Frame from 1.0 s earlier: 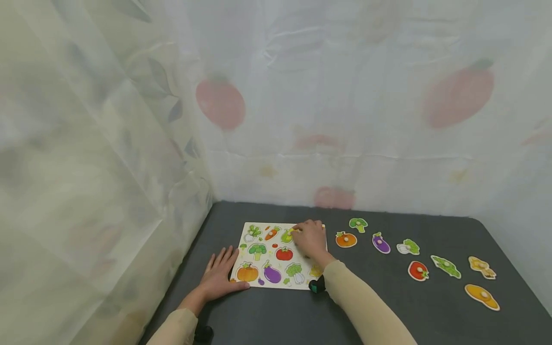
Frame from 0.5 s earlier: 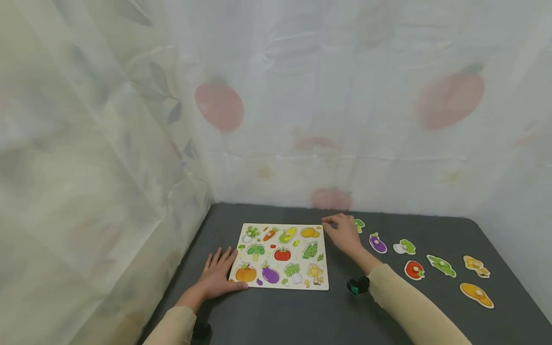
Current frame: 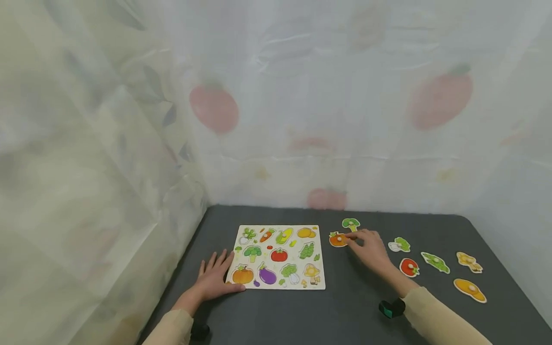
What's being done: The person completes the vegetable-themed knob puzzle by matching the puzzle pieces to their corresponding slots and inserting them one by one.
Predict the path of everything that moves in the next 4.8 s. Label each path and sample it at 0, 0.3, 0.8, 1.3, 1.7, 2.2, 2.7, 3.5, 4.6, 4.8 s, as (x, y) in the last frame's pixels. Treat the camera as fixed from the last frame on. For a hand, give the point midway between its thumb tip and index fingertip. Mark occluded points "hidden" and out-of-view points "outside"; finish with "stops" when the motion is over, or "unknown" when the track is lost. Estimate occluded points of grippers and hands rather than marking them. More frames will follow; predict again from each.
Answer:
right hand: (342, 240) (367, 244) (415, 255) (444, 263) (462, 268) (469, 276) (465, 283) (471, 294) stops

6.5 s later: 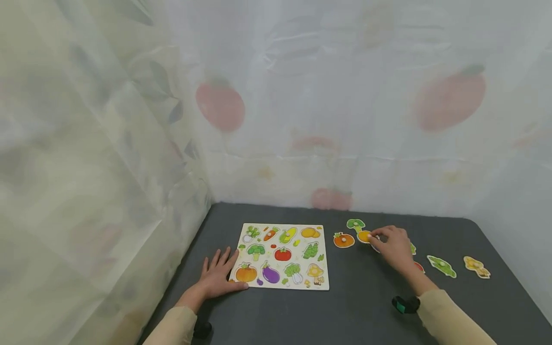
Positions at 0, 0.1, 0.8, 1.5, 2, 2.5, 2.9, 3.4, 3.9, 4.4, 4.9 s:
yellow potato puzzle piece: (368, 238) (359, 235) (321, 232) (311, 232) stops
right hand: (366, 239) (357, 236) (317, 232) (307, 232) (306, 233) (306, 233) (306, 233) (306, 233) (306, 233) (314, 228) (331, 226)

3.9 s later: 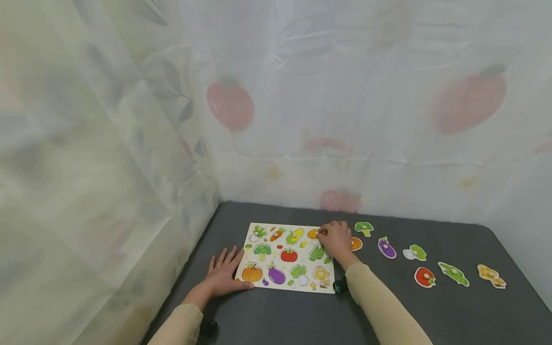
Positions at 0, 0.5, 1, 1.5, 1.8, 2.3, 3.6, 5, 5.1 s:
green broccoli puzzle piece: (364, 228) (364, 228) (364, 228) (364, 228) (363, 228) (363, 228) (363, 228) (326, 227) (319, 229)
right hand: (313, 235) (321, 230) (338, 228) (362, 229) (363, 229) (362, 227) (361, 227) (322, 228) (314, 230)

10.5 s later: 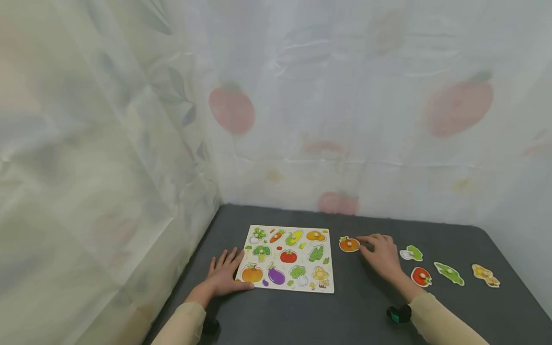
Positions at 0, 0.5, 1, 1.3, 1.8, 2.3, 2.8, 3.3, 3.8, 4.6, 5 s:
red tomato puzzle piece: (421, 277) (421, 277) (421, 277) (421, 277) (421, 277) (420, 277) (405, 276) (404, 277) (403, 277) (385, 265) (340, 252)
right hand: (354, 244) (402, 266) (417, 276) (421, 280) (421, 280) (420, 280) (403, 278) (403, 278) (402, 277) (385, 267) (338, 254)

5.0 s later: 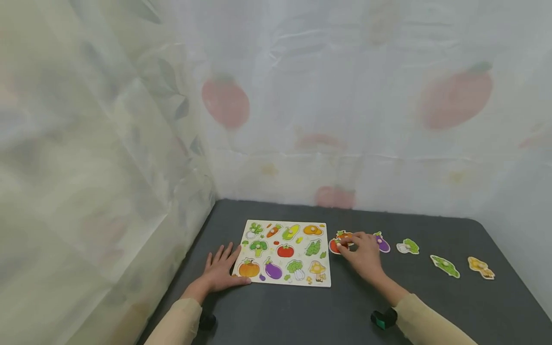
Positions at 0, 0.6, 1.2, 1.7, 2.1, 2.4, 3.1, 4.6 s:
red tomato puzzle piece: (337, 246) (292, 249) (285, 252) stops
right hand: (334, 248) (288, 250) (281, 252) (279, 252) (279, 252) (279, 251) (283, 247) (424, 255)

